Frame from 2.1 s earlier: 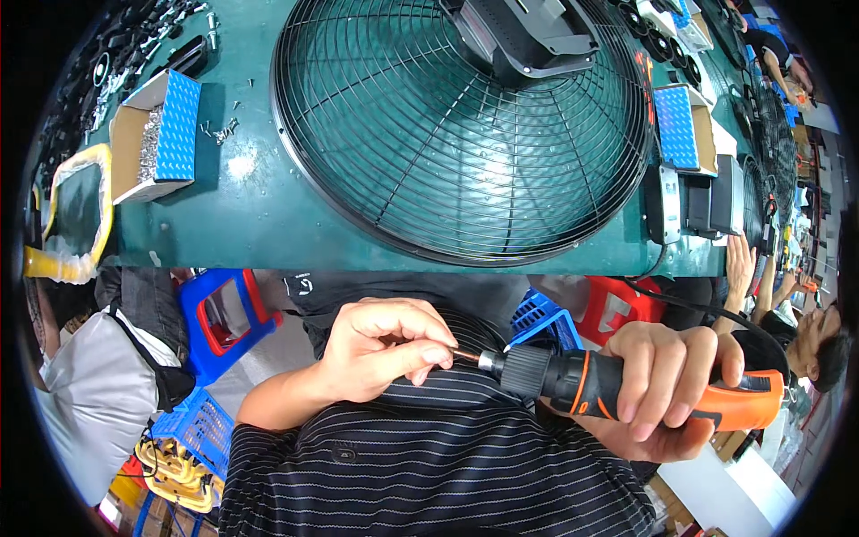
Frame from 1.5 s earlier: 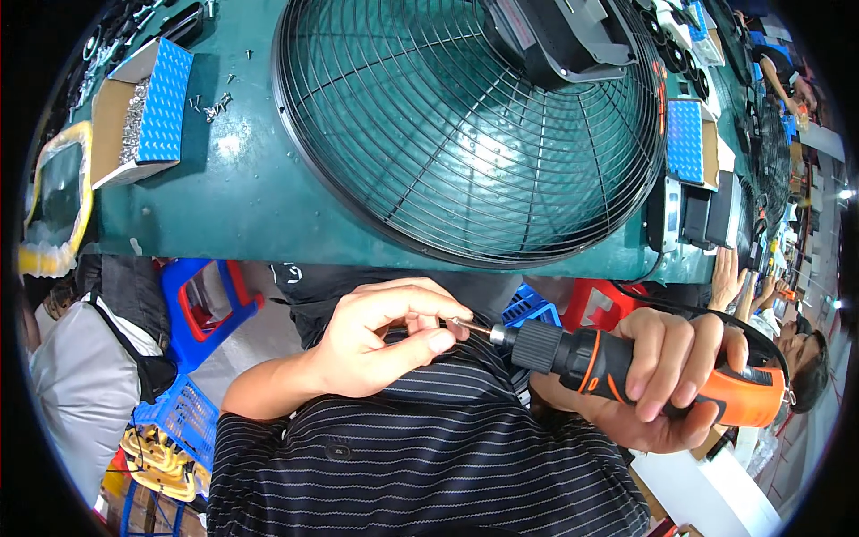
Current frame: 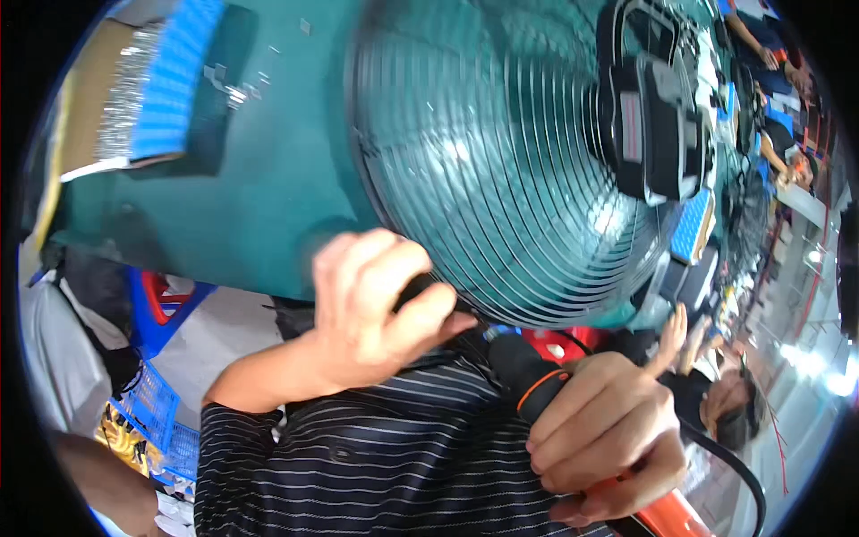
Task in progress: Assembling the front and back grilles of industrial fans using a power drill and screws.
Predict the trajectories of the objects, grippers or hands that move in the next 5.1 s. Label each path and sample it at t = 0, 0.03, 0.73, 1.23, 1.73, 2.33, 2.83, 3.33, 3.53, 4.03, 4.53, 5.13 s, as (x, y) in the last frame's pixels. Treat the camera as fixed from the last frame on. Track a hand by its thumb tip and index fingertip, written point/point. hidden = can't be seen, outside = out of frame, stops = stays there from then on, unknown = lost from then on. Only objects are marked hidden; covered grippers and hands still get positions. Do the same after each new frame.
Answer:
orange and black power drill: (591, 436) (585, 436) (641, 321) (672, 266) (672, 355) (676, 357) (651, 419) (634, 444) (635, 446) (616, 446) (600, 445) (590, 440)
black fan grille with motor housing and handle: (530, 141) (534, 133) (570, 134) (608, 175) (599, 176) stops
small silver screw: hidden hidden hidden hidden hidden hidden hidden hidden hidden (436, 355) (465, 314) (464, 311)
left hand: (456, 323)/(439, 295) (456, 326)/(436, 296) (478, 65)/outside (483, 268)/(377, 171) (139, 75)/(148, 64) (136, 52)/(140, 45) (503, 387)/(512, 371) (490, 383)/(508, 371) (492, 381)/(510, 369) (455, 388)/(470, 378) (443, 319)/(414, 333) (440, 325)/(409, 323)
right hand: (551, 498)/(602, 498) (546, 498)/(594, 500) (627, 318)/(619, 307) (673, 252)/(666, 244) (679, 348)/(691, 342) (682, 339)/(698, 335) (683, 446)/(708, 423) (669, 465)/(701, 443) (669, 464)/(702, 442) (644, 473)/(669, 432) (586, 520)/(661, 481) (560, 510)/(622, 489)

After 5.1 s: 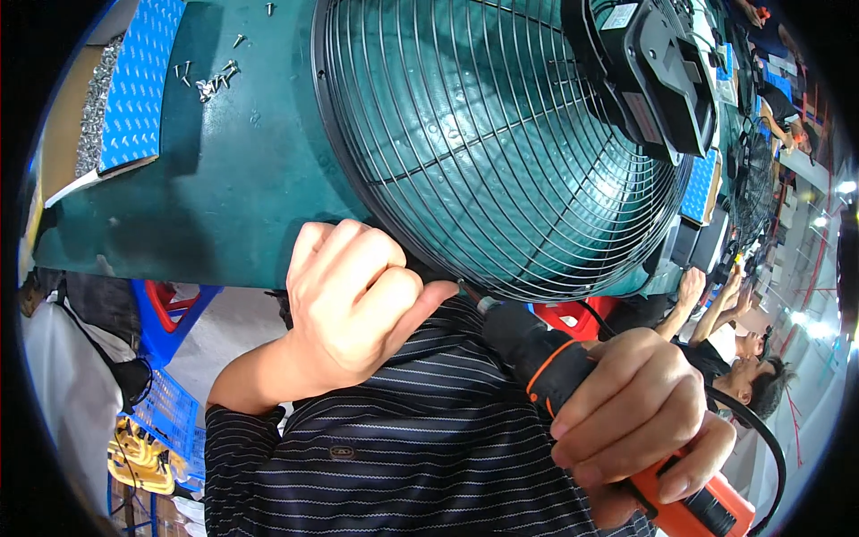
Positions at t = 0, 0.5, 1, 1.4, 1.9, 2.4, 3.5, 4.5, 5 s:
orange and black power drill: (611, 423) (631, 423) (627, 330) (678, 239) (683, 226) (697, 241) (642, 423) (645, 403) (627, 426)
black fan grille with motor housing and handle: (517, 121) (517, 121) (529, 86) (548, 90) (520, 101) stops
small silver screw: hidden hidden hidden hidden hidden hidden (416, 339) (440, 328) (457, 290)
left hand: (437, 299)/(400, 299) (415, 250)/(359, 193) outside (480, 275)/(375, 169) (123, 96)/(118, 89) (107, 84)/(109, 76) (449, 405)/(450, 388) (463, 370)/(481, 352) (454, 310)/(416, 311)
right hand: (577, 506)/(649, 482) (613, 495)/(667, 495) (617, 330)/(618, 299) (695, 220)/(680, 208) (679, 223)/(665, 225) (690, 239)/(678, 236) (711, 457)/(735, 400) (713, 437)/(735, 382) (621, 504)/(691, 455)

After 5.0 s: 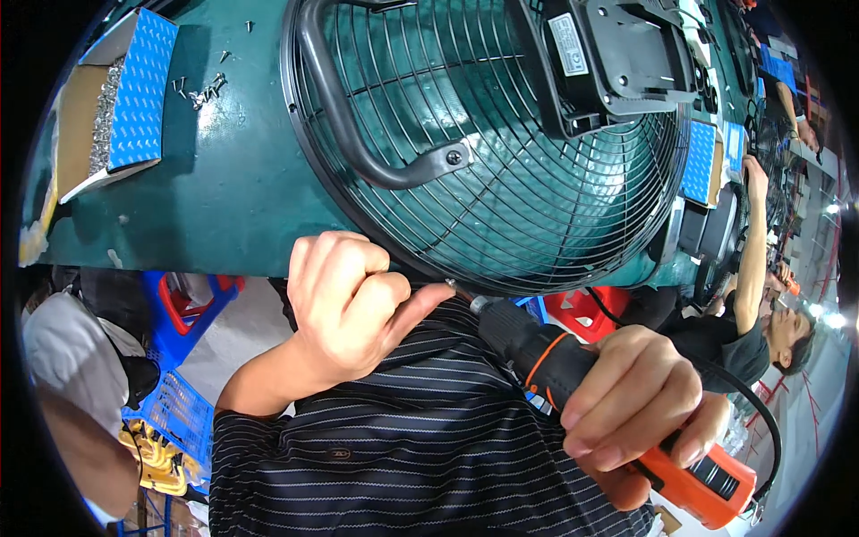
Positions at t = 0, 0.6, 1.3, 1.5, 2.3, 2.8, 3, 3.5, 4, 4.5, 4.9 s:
orange and black power drill: (611, 413) (592, 406) (702, 376) (713, 380) (693, 309) (708, 298) (703, 335) (674, 435) (672, 417) (669, 441) (659, 416)
black fan grille with motor housing and handle: (497, 114) (497, 114) (497, 102) (504, 96) (499, 81) stops
left hand: (439, 297)/(393, 295) (434, 303)/(393, 289) (347, 237)/(363, 124) (395, 269)/(386, 179) (130, 110)/(127, 106) (121, 104)/(126, 94) (169, 173)/(158, 167) (466, 357)/(466, 355) (467, 349)/(461, 347) (465, 373)/(457, 357) (453, 375)/(449, 361)
right hand: (607, 506)/(687, 448) (570, 508)/(639, 474) (737, 447)/(775, 399) (739, 405)/(760, 381) (705, 290)/(717, 278) (719, 272)/(727, 268) (735, 351)/(753, 336) (702, 454)/(747, 421) (701, 440)/(746, 397) (686, 460)/(727, 416) (689, 449)/(713, 394)

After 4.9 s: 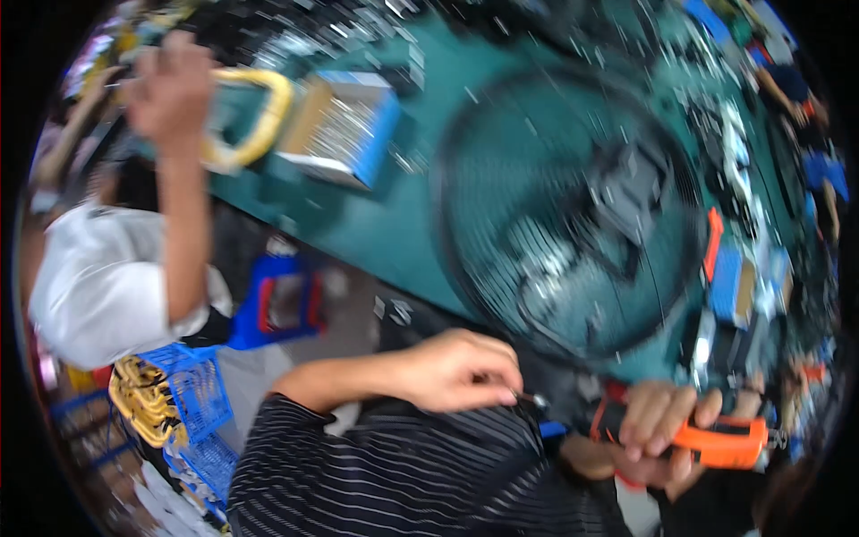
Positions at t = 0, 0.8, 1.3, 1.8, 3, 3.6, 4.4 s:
orange and black power drill: (658, 430) (597, 401) (584, 391) (570, 387) (692, 363) (710, 425) (703, 414)
black fan grille with motor housing and handle: (570, 215) (570, 215) (570, 215) (570, 215) (594, 219) (578, 225) (578, 225)
small silver screw: (518, 395) (512, 321) (508, 315) (501, 310) hidden hidden hidden
left hand: (508, 400)/(508, 391) (499, 352)/(456, 347) (493, 353)/(460, 338) (493, 355)/(458, 337) (575, 352)/(606, 328) (289, 99)/(280, 86) (264, 88)/(269, 76)
right hand: (685, 460)/(704, 414) (581, 467)/(637, 409) (552, 451)/(602, 403) (515, 432)/(538, 415) (690, 346)/(690, 338) (703, 394)/(728, 392) (678, 375)/(711, 369)

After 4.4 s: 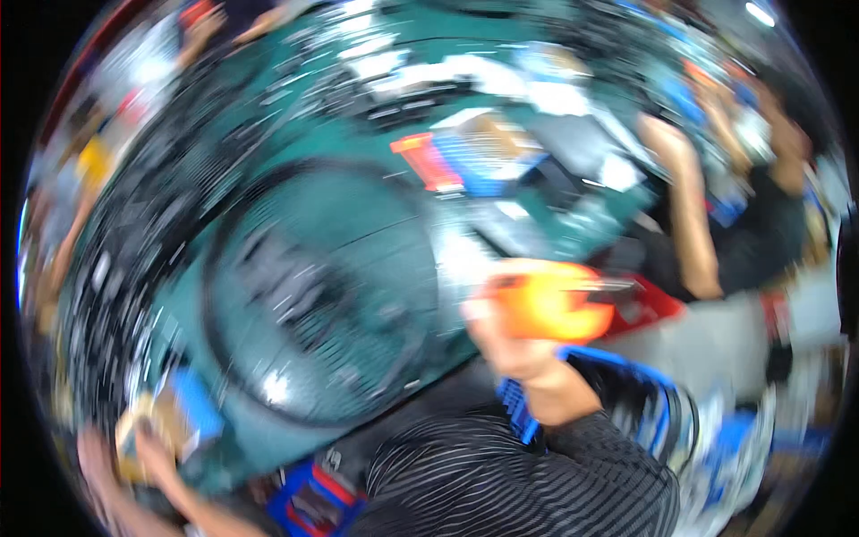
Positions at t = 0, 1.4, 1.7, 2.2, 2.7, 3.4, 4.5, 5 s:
orange and black power drill: (544, 302) (365, 469) (352, 465) (331, 457) (295, 457) (261, 455) (252, 472) (552, 396)
small silver screw: hidden (346, 479) (340, 475) (338, 467) (282, 439) (278, 434) (268, 441) hidden
left hand: (147, 426)/(141, 416) (355, 477)/(343, 469) (342, 478)/(332, 469) (339, 470)/(331, 461) (333, 442)/(300, 452) (332, 439)/(300, 449) (332, 440)/(305, 449) (377, 436)/(342, 410)
right hand: (464, 321)/(487, 274) (395, 505)/(364, 437) (358, 494)/(331, 425) (316, 484)/(291, 420) (305, 511)/(273, 461) (262, 502)/(232, 467) (262, 514)/(251, 517) (635, 430)/(643, 360)

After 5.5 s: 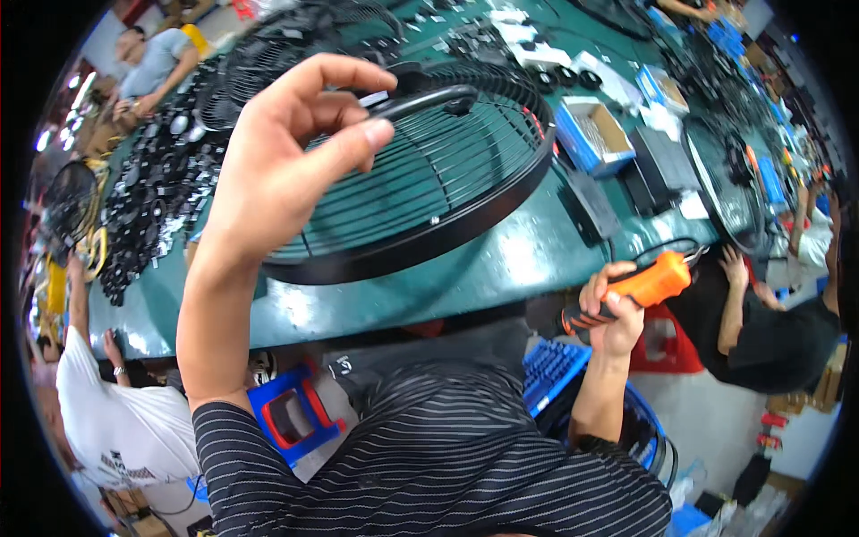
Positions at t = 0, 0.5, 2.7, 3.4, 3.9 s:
orange and black power drill: (625, 294) (588, 271) (558, 181) (538, 194) (538, 194)
black fan grille with motor housing and handle: (403, 175) (400, 148) (298, 61) stops
left hand: (384, 141)/(388, 95) (373, 62)/(384, 41) unknown
right hand: (613, 298)/(615, 270) (588, 265)/(587, 238) (535, 201)/(573, 176) (522, 256)/(536, 221) (636, 449)/(655, 458)

